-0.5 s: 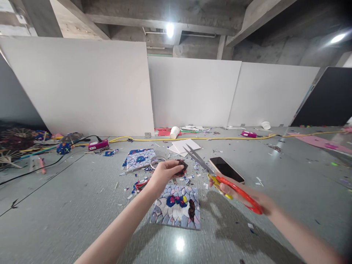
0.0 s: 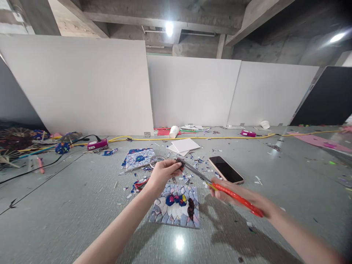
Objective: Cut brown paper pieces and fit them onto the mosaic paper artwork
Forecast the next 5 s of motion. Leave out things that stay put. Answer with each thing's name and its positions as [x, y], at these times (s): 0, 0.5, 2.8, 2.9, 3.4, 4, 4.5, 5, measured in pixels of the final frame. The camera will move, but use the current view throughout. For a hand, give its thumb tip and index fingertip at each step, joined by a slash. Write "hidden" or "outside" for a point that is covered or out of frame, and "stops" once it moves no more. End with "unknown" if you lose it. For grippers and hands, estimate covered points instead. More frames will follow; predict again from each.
red and yellow scissors: [215, 186] [214, 186] [212, 179] [213, 182] [214, 184] [211, 185] [208, 189] [207, 190]
small brown paper piece: [180, 164] [179, 165] [189, 187] [191, 191] [197, 193] [185, 176] [177, 166] [177, 166]
left hand: [184, 163]/[184, 166] [183, 164]/[183, 167] [195, 190]/[192, 185] [198, 195]/[195, 190] [201, 197]/[199, 196] [190, 173]/[183, 174] [178, 164]/[171, 166] [179, 165]/[172, 166]
right hand: [212, 185]/[214, 195] [211, 192]/[222, 202] [206, 184]/[208, 193] [202, 189]/[204, 192] [201, 194]/[206, 192] [201, 188]/[204, 191] [201, 196]/[206, 203] [199, 196]/[213, 205]

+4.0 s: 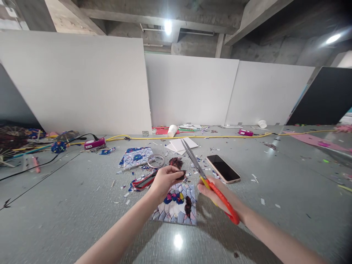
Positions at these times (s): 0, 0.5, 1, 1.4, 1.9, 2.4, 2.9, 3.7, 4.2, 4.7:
small brown paper piece: [182, 175] [175, 165] [174, 164] [175, 164] [175, 165] [174, 164] [173, 164] [174, 165] [174, 166] [180, 170]
left hand: [187, 172]/[180, 173] [175, 163]/[168, 164] [176, 164]/[169, 165] [174, 165]/[169, 165] [174, 165]/[169, 165] [174, 165]/[169, 164] [175, 165]/[168, 164] [175, 166]/[168, 164] [175, 165]/[168, 164] [182, 170]/[180, 168]
right hand: [198, 186]/[201, 189] [198, 194]/[203, 200] [196, 193]/[209, 202] [197, 193]/[212, 202] [196, 194]/[211, 202] [199, 194]/[216, 199] [201, 193]/[218, 201] [202, 195]/[218, 202] [201, 189]/[218, 200] [207, 178]/[208, 192]

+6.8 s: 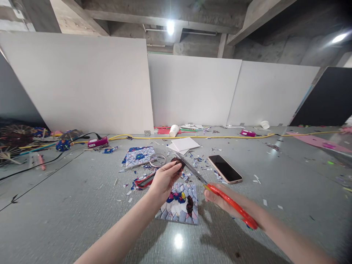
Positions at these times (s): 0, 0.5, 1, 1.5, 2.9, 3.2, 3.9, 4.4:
red and yellow scissors: [209, 186] [209, 187] [209, 188] [210, 187] [214, 180] [214, 180] [215, 182] [216, 178]
small brown paper piece: [180, 164] [179, 164] [179, 165] [180, 165] [181, 170] [191, 185] [201, 199] [199, 180]
left hand: [182, 165]/[180, 163] [181, 166]/[179, 164] [183, 165]/[179, 165] [182, 164]/[179, 165] [184, 169]/[182, 167] [196, 187]/[191, 180] [203, 205]/[200, 201] [198, 182]/[202, 177]
right hand: [204, 192]/[211, 203] [202, 192]/[215, 204] [200, 195]/[218, 202] [202, 193]/[218, 202] [207, 183]/[213, 198] unknown

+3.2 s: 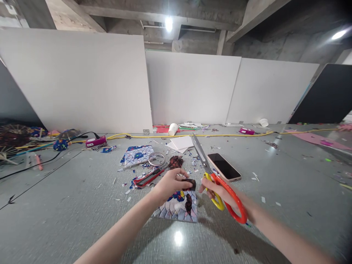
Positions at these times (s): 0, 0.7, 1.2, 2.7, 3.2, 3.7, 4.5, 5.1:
red and yellow scissors: [213, 179] [213, 180] [215, 176] [213, 177] [210, 180] [207, 184] stops
small brown paper piece: [190, 184] [200, 197] [197, 179] [192, 184] [175, 153] [178, 153] stops
left hand: [195, 185]/[189, 179] [202, 203]/[199, 199] [196, 180]/[201, 175] [198, 184]/[195, 184] [178, 151]/[177, 154] [181, 153]/[180, 156] [184, 154]/[181, 157] [184, 154]/[182, 157]

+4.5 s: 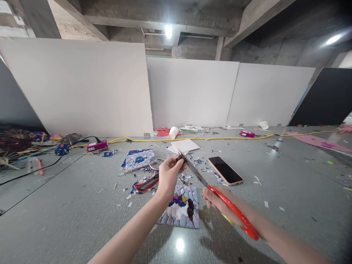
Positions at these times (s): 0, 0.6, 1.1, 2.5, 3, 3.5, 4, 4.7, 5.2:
right hand: [203, 187]/[212, 207] [202, 186]/[214, 208] [202, 187]/[217, 207] [202, 188]/[224, 210] [207, 189]/[215, 200] [206, 189]/[215, 204] [205, 191]/[212, 208] stops

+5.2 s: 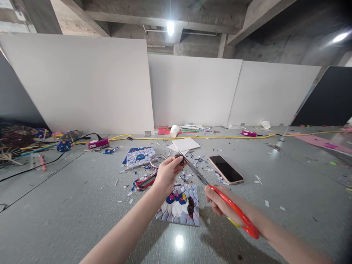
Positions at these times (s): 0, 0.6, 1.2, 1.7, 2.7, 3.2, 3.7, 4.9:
red and yellow scissors: [211, 188] [213, 187] [214, 181] [212, 184] [209, 188] [215, 182] [216, 183] [217, 184]
small brown paper piece: [179, 158] [178, 156] [178, 161] [180, 162] [180, 161] [181, 164] [182, 184] [175, 186]
left hand: [184, 157]/[181, 160] [181, 156]/[179, 157] [181, 159]/[180, 158] [181, 160]/[180, 160] [181, 159]/[182, 161] [185, 162]/[184, 163] [186, 179]/[185, 181] [179, 185]/[181, 185]
right hand: [204, 186]/[212, 206] [206, 184]/[214, 204] [206, 185]/[218, 199] [206, 189]/[217, 198] [204, 190]/[208, 206] [205, 185]/[217, 197] [213, 185]/[219, 188] [197, 209]/[193, 212]

